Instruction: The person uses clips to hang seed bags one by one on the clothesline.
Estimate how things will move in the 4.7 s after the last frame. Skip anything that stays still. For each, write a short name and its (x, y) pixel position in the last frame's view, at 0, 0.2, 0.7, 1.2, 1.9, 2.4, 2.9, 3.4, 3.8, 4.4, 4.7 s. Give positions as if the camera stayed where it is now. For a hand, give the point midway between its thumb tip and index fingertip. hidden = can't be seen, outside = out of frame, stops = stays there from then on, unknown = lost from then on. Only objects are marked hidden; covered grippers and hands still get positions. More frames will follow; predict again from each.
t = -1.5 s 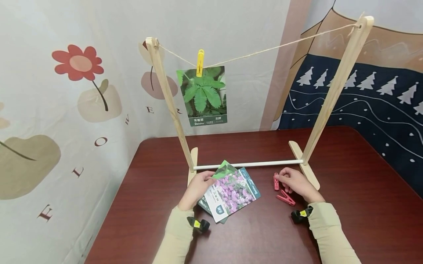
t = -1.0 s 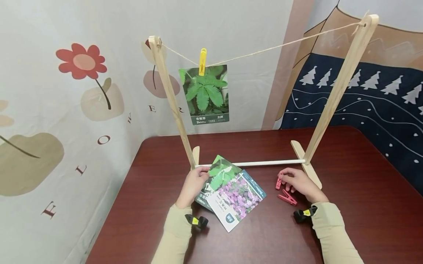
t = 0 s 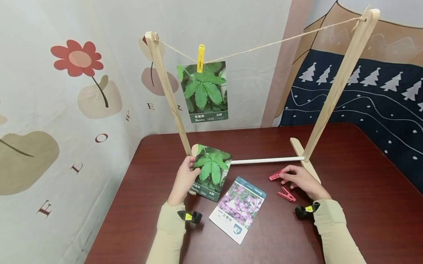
green leaf seed bag: (211, 174) (212, 172) (215, 169) (217, 170) (217, 169) (217, 167) (216, 162) (215, 159) (216, 158) (220, 157) (221, 157)
left hand: (192, 165) (193, 165) (198, 168) (204, 175) (204, 174) (205, 176) stops

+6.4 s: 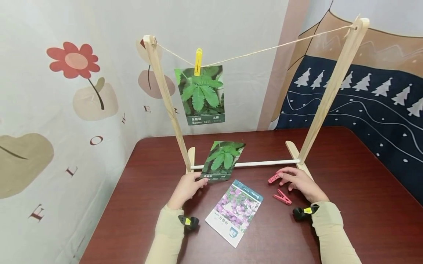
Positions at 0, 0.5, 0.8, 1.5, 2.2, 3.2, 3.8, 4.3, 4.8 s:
green leaf seed bag: (222, 161) (222, 157) (227, 167) (215, 158) (219, 160) (222, 159) (228, 154) (236, 147) (238, 139)
red clothespin: (274, 177) (275, 177) (276, 177) (277, 178) (273, 178) (275, 170) (282, 157) (290, 148) (295, 139)
left hand: (201, 182) (197, 177) (199, 176) (198, 182) (202, 180) (202, 176) (207, 177) (214, 175) (218, 168)
right hand: (274, 174) (275, 173) (275, 173) (275, 173) (273, 177) (275, 168) (281, 158) (291, 150) (297, 141)

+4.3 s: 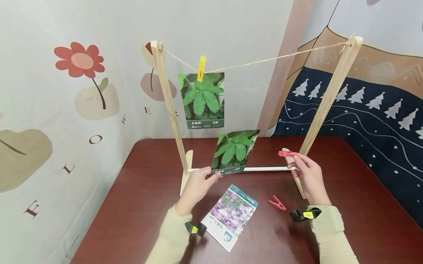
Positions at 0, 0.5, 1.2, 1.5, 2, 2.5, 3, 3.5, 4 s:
green leaf seed bag: (234, 152) (237, 144) (246, 141) (247, 136) (253, 130) (251, 122) (247, 113) (245, 106) (242, 103)
red clothespin: (287, 154) (292, 146) (286, 129) (287, 119) (293, 99) (290, 87) (281, 72) (273, 62) (265, 55)
left hand: (212, 178) (216, 172) (221, 163) (221, 160) (226, 154) (228, 149) (229, 143) (229, 136) (228, 134)
right hand: (287, 156) (294, 148) (289, 129) (290, 118) (297, 98) (293, 85) (283, 72) (274, 60) (269, 49)

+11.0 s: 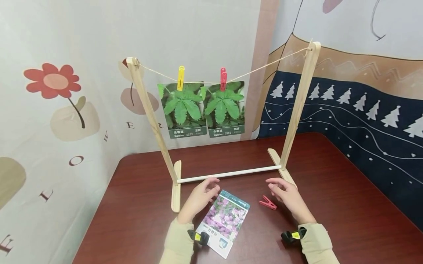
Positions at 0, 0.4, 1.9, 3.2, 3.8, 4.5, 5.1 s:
left hand: (213, 185) (215, 188) (214, 192) (219, 197) (219, 199) stops
right hand: (263, 185) (264, 187) (258, 194) (256, 200) (255, 201) (255, 198) (259, 200)

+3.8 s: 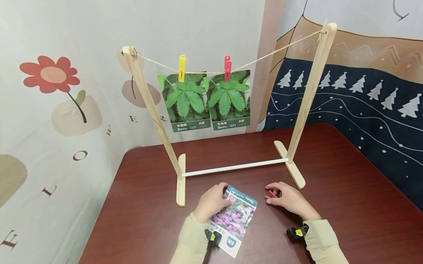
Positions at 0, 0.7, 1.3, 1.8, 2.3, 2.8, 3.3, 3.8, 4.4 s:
purple flower seed bag: (232, 219) (234, 225) (232, 223) (232, 222) (233, 220) (233, 218) (232, 216) (231, 211) (230, 205)
left hand: (224, 194) (226, 200) (224, 198) (224, 197) (223, 196) (226, 195) (225, 192) (224, 189) (219, 184)
right hand: (261, 196) (261, 193) (265, 195) (265, 194) (266, 188) (268, 187) (266, 186) (267, 187) (266, 190)

